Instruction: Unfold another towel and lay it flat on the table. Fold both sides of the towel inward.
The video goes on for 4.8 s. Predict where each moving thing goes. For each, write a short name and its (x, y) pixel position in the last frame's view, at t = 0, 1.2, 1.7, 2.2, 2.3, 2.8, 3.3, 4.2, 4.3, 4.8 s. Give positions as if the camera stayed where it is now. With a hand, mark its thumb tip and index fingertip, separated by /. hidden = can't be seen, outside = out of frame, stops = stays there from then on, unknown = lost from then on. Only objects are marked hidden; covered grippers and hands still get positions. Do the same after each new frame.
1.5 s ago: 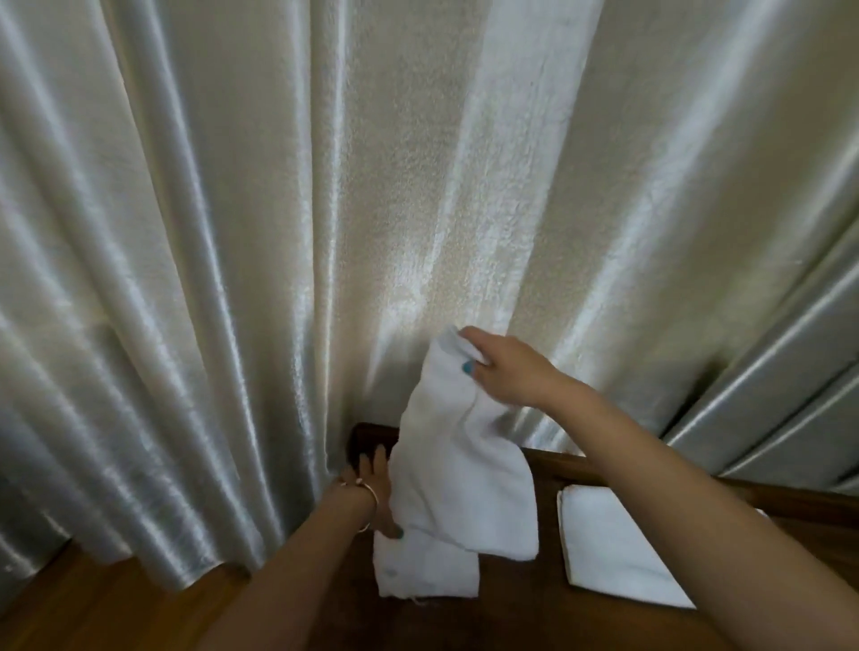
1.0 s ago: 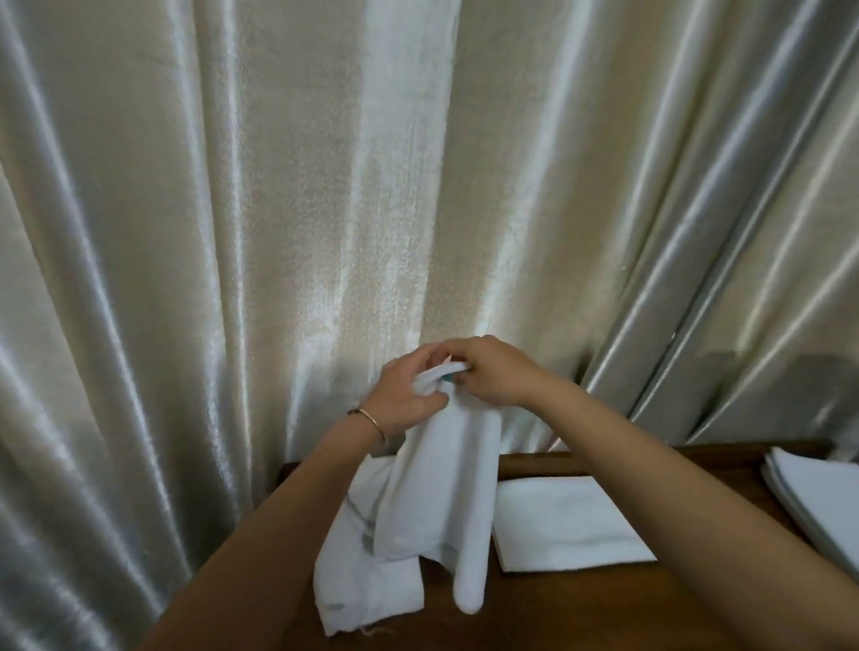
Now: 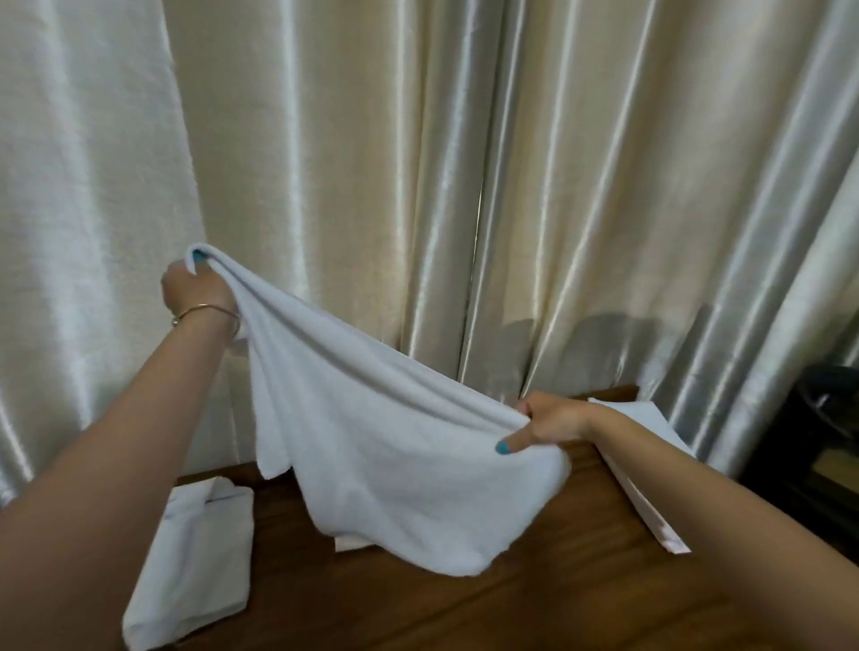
white towel: (389, 443) (462, 482) (475, 540) (467, 571) (466, 559) (474, 562) (483, 573) (388, 576) (383, 577) (366, 581)
left hand: (195, 268)/(199, 274) (321, 397)/(315, 416) (291, 484)/(283, 489) (320, 500)/(317, 513) (327, 495)/(327, 506) (353, 499)/(341, 490) (485, 512)/(463, 483) (305, 531)/(323, 532) (313, 542)/(317, 532) (301, 541)/(312, 536)
right hand: (497, 451)/(513, 446) (605, 406)/(621, 398) (670, 437)/(679, 439) (575, 436)/(585, 434) (563, 442)/(574, 442) (578, 455)/(586, 459) (558, 428)/(565, 431) (333, 485)/(335, 483) (326, 490)/(330, 488) (291, 502)/(298, 501)

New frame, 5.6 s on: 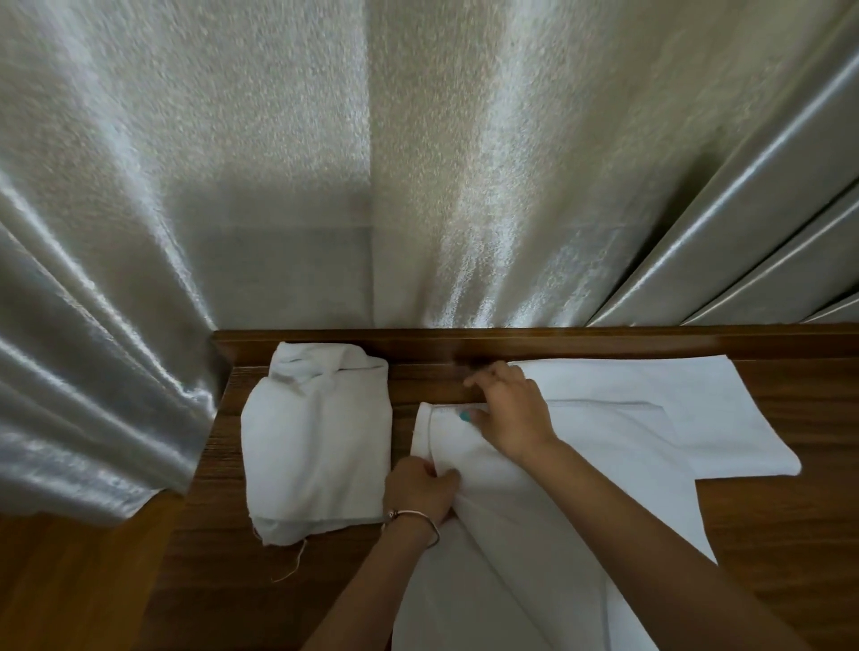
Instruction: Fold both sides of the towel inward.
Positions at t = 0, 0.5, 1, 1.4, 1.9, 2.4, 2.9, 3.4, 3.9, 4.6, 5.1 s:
white towel: (537, 530) (554, 514) (560, 542) (557, 554) (539, 557) (539, 553) (533, 561) (537, 562) (546, 535) (545, 513) (546, 509)
left hand: (454, 471)/(445, 494) (442, 412)/(432, 414) (444, 451)/(435, 432) (444, 412)/(426, 415) (428, 388)/(423, 369) (429, 398)/(422, 399) (428, 402)/(411, 410) (419, 396)/(423, 379) (513, 476)/(486, 421) (467, 409)/(470, 383) (469, 416)/(461, 388)
right hand: (461, 408)/(463, 382) (546, 545)/(618, 523) (573, 577)/(619, 554) (481, 648)/(476, 643) outside outside outside outside/(423, 629) (595, 520)/(615, 464) (642, 405)/(666, 409) (630, 414)/(645, 417)

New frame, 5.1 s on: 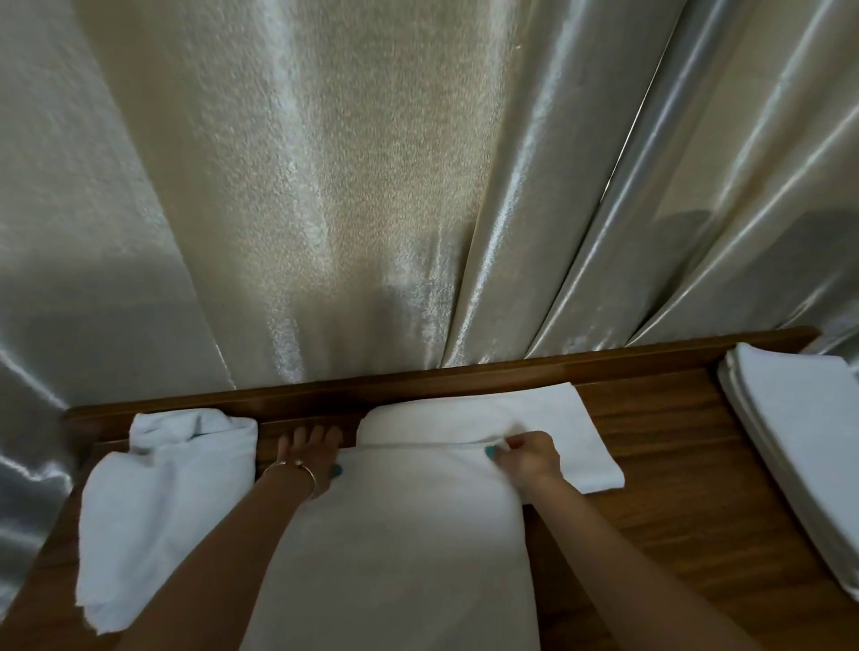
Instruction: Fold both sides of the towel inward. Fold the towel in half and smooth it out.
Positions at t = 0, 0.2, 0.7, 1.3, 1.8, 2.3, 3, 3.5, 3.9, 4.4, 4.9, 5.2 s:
white towel: (409, 550) (407, 552) (396, 580) outside outside outside outside outside outside outside outside outside
left hand: (338, 465)/(335, 438) (338, 473)/(331, 451) (282, 463)/(291, 445) (259, 544)/(242, 564) (343, 487)/(264, 524) (341, 621)/(318, 638) outside outside (355, 649)/(346, 646) outside outside outside
right hand: (484, 446)/(497, 446) (483, 449)/(494, 449) (502, 456)/(511, 447) (639, 475)/(651, 460) (730, 420)/(752, 432) (801, 531)/(803, 516) outside (651, 600)/(656, 609) (623, 579)/(619, 571) outside outside outside

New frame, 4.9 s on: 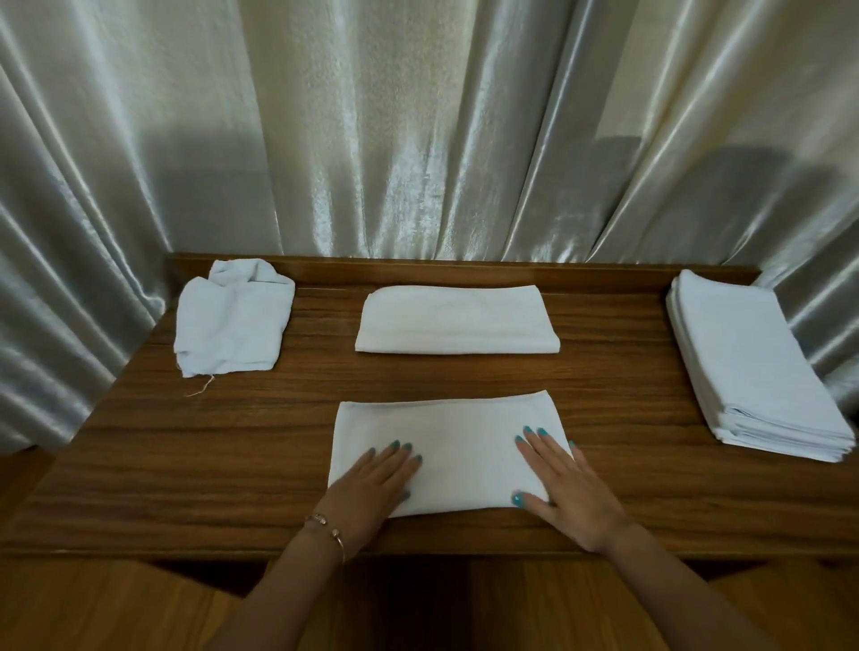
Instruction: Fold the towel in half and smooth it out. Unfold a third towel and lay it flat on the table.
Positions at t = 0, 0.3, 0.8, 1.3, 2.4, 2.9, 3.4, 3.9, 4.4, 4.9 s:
white towel: (454, 454) (452, 452) (469, 380) (472, 322) (457, 295) stops
white towel with loose thread: (234, 318) (234, 318) (234, 318) (234, 318) (234, 318) (234, 318) (234, 318) (234, 318) (240, 322) (221, 278)
left hand: (408, 486)/(418, 449) (388, 504)/(418, 453) (361, 390)/(355, 393) (382, 299)/(371, 318) (386, 299)/(370, 294) (463, 304)/(434, 278) (441, 307)/(424, 286) (280, 261)/(260, 246) (224, 290)/(201, 280) (194, 259)/(194, 222)
right hand: (517, 491)/(519, 433) (563, 486)/(525, 444) (564, 376)/(560, 373) (555, 281)/(550, 297) (534, 303)/(547, 299) (484, 303)/(507, 281) (476, 285)/(499, 267) (315, 270)/(337, 241) (252, 284)/(238, 239) (246, 193)/(257, 198)

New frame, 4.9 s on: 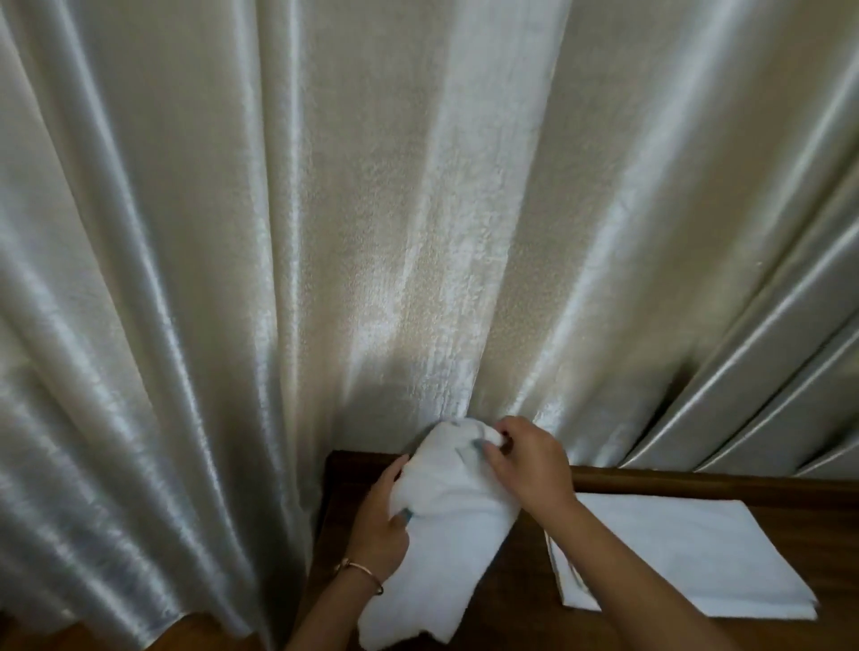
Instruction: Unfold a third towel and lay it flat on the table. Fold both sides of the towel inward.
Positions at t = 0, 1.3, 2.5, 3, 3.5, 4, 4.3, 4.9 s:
white towel with loose thread: (443, 530) (658, 539) outside outside outside outside outside (662, 645)
left hand: (411, 503)/(413, 458) (720, 303)/(750, 336) (614, 526)/(618, 527) (551, 564)/(520, 539) (533, 629)/(512, 599) (462, 532)/(441, 510) (580, 559)/(564, 513) (759, 570)/(729, 530)
right hand: (484, 437)/(491, 439) (807, 535)/(776, 527) outside (784, 590)/(785, 546) (831, 625)/(842, 594) (829, 586)/(831, 577) (839, 590)/(850, 583) outside

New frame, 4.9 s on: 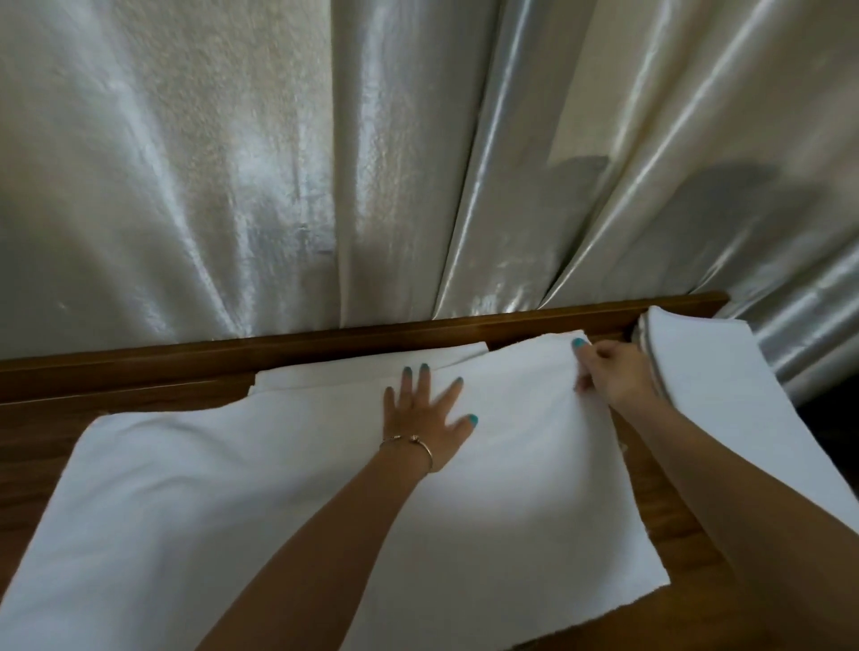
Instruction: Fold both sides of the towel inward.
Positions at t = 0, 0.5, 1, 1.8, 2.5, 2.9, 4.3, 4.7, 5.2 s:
white towel with loose thread: (389, 503) (377, 509) (260, 530) (227, 526) (189, 534) (179, 551) (215, 548) (179, 580) (191, 598)
left hand: (470, 414)/(458, 377) (446, 414)/(438, 377) (240, 396)/(253, 380) (88, 424)/(102, 422) (133, 403)/(130, 410) (90, 405)/(95, 412) (59, 464)/(61, 447) (238, 420)/(272, 385) (308, 497)/(333, 477)
right hand: (579, 336)/(574, 371) (566, 376)/(577, 384) (295, 372)/(302, 355) (88, 471)/(133, 434) outside outside outside (315, 516)/(370, 515) (336, 514)/(345, 499)

